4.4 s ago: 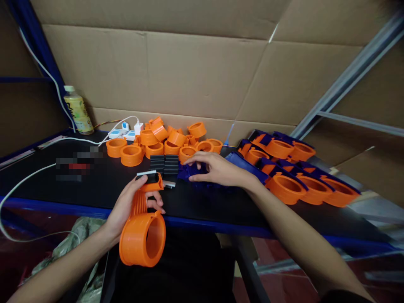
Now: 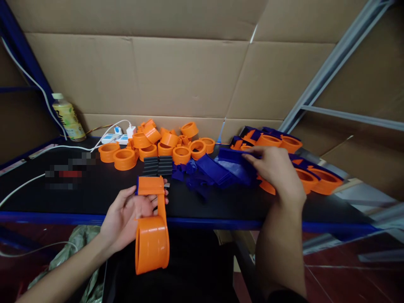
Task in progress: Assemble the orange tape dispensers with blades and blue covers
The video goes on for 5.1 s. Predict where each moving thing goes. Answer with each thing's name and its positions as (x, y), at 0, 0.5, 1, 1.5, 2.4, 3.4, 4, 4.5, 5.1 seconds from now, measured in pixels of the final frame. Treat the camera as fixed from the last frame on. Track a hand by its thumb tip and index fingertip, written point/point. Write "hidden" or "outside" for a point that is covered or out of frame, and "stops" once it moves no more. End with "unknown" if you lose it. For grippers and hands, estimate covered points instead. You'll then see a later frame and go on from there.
orange tape dispenser body: (153, 231) (170, 217) (171, 215) (163, 223) (132, 214) (341, 160) (321, 166) (314, 166) (314, 166)
small blue end cap: (138, 186) (135, 189) (135, 189) (125, 206) (118, 237) hidden hidden hidden hidden
curved blue cover: hidden (166, 185) (165, 184) (164, 201) (162, 212) (330, 146) (311, 154) (309, 154) (305, 154)
left hand: (136, 184)/(159, 181) (145, 193)/(147, 189) (143, 190)/(147, 188) (141, 201)/(138, 183) (146, 234)/(125, 188) (157, 202)/(170, 202) (160, 204)/(171, 207) stops

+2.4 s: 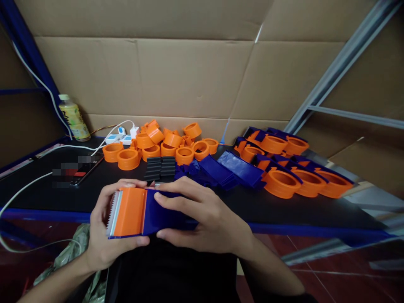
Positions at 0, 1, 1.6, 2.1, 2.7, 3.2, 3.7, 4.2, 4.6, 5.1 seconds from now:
orange tape dispenser body: (136, 214) (352, 162) (330, 168) (323, 168) stops
orange tape dispenser body: (192, 130) (192, 130) (192, 130) (192, 130) (191, 130) (190, 109) (150, 215) (131, 238) (135, 237) (134, 236)
curved blue cover: (165, 213) (340, 147) (319, 155) (317, 156) (313, 156) stops
left hand: (150, 235)/(130, 188) (161, 202)/(174, 202) (163, 204)/(174, 208) (163, 205)/(174, 209) (163, 207)/(173, 210) (160, 204)/(171, 191) (137, 186)/(145, 172) (137, 190)/(153, 186) (142, 193)/(151, 191) (139, 190)/(149, 188)
right hand: (163, 235)/(157, 202) (353, 151)/(365, 149) (333, 162)/(339, 154) (268, 143)/(263, 139) (195, 134)/(193, 126) (200, 115)/(202, 108) (186, 230)/(179, 212) (170, 196)/(162, 185) (170, 186)/(168, 188) (168, 186)/(170, 185)

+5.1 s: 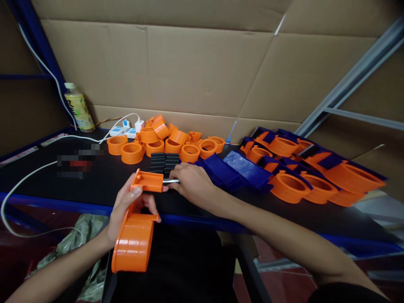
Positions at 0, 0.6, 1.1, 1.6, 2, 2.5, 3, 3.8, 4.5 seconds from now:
orange tape dispenser body: (136, 231) (142, 226) (148, 226) (149, 229) (149, 224) (151, 220) (158, 214) (142, 221) (140, 221)
serrated metal blade: (171, 181) (183, 171) (174, 170) (158, 176) (157, 172) (154, 170) (149, 166) (142, 169) (141, 168)
black roller: hidden hidden hidden hidden hidden (159, 150) (157, 170) (147, 175) (146, 174)
left hand: (143, 185)/(153, 184) (149, 182)/(151, 182) (156, 183)/(157, 179) (160, 187)/(162, 181) (155, 181)/(160, 177) (153, 179)/(158, 175) (154, 179)/(155, 170) (140, 173)/(159, 183) (141, 174)/(157, 185)
right hand: (171, 183)/(173, 181) (179, 176)/(176, 175) (176, 172)/(166, 169) (160, 178)/(156, 180) (164, 152)/(162, 149) (165, 151)/(162, 148) (165, 170)/(161, 164) (169, 177)/(153, 169) (194, 178)/(185, 168)

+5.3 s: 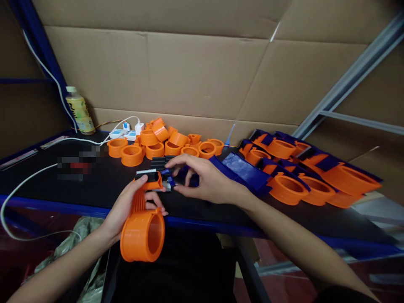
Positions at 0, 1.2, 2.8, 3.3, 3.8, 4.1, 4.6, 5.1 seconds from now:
orange tape dispenser body: (143, 224) (150, 229) (165, 238) (174, 236) (177, 225) (178, 223) (178, 224) (160, 227)
serrated metal blade: (146, 172) (148, 178) (147, 182) hidden hidden hidden hidden (141, 223)
black roller: (150, 177) (148, 185) hidden hidden hidden hidden hidden hidden
small blue end cap: (168, 176) (161, 189) (138, 196) (145, 197) (145, 199) (148, 204) (149, 203) (151, 252)
curved blue cover: hidden hidden (251, 169) (240, 158) (175, 193) (176, 196) (177, 196) (185, 234)
left hand: (148, 177)/(161, 188) (157, 189)/(156, 190) (139, 198)/(163, 186) (148, 202)/(163, 185) (159, 201)/(153, 192) (164, 204)/(154, 194) (165, 205)/(153, 193) (169, 256)/(157, 203)
right hand: (178, 186)/(167, 168) (170, 197)/(160, 183) (245, 160)/(250, 159) (246, 153)/(244, 150) (191, 206)/(185, 202) (192, 206)/(187, 204) (193, 209)/(190, 210) (183, 223)/(182, 208)

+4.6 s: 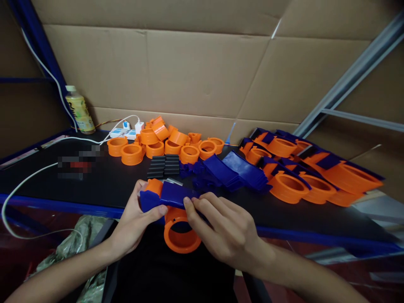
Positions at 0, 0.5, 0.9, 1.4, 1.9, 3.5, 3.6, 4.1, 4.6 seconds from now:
orange tape dispenser body: (177, 222) (160, 225) (162, 242) (194, 212) (311, 155) (329, 174) stops
orange tape dispenser body: (215, 145) (215, 145) (215, 145) (215, 145) (215, 145) hidden (211, 136) (205, 121) (171, 185)
serrated metal blade: hidden (140, 222) (143, 238) hidden hidden hidden hidden hidden hidden
small blue end cap: (148, 201) (150, 250) (153, 272) (150, 195) hidden hidden hidden hidden hidden
curved blue cover: (177, 194) (185, 232) (187, 247) (186, 187) (303, 137) hidden hidden hidden (308, 161)
left hand: (164, 204)/(153, 192) (168, 254)/(157, 201) (172, 280)/(168, 211) (155, 219)/(157, 182) (160, 198)/(169, 187) (166, 200)/(174, 203) (165, 199)/(173, 203) (165, 200)/(174, 205) (140, 185)/(150, 162)
right hand: (193, 207)/(189, 208) (182, 222)/(181, 207) (184, 224)/(188, 222) (208, 198)/(195, 184) (308, 144)/(326, 140) unknown

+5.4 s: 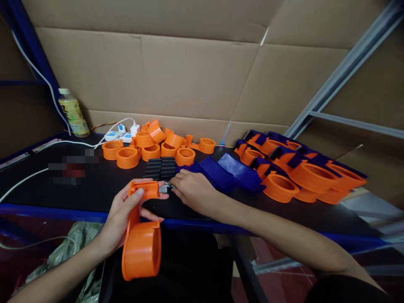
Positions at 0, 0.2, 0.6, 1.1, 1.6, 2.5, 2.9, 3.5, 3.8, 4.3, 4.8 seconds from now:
serrated metal blade: (170, 186) (172, 176) (155, 184) (148, 180) (146, 179) (142, 180) (137, 179) (140, 180) (144, 180) stops
black roller: hidden hidden hidden hidden (168, 172) (142, 188) (142, 185) (141, 186) (143, 186) stops
small blue end cap: hidden hidden hidden hidden hidden hidden hidden (190, 166) (163, 178) (163, 187) (158, 190)
left hand: (144, 187)/(152, 180) (150, 189)/(156, 181) (157, 192)/(161, 183) (151, 187)/(159, 181) (149, 186)/(156, 178) (151, 189)/(152, 180) (138, 178)/(158, 185) (149, 188)/(154, 184) (152, 188)/(153, 180) (148, 189)/(153, 187) (151, 188)/(155, 191)
right hand: (174, 189)/(171, 187) (178, 178)/(174, 178) (164, 185)/(159, 185) (168, 164)/(166, 162) (172, 173)/(172, 169) (157, 193)/(149, 188) (192, 166)/(185, 153) (194, 162)/(192, 162) (172, 171)/(170, 172) (165, 198)/(153, 179) (159, 202)/(156, 183)

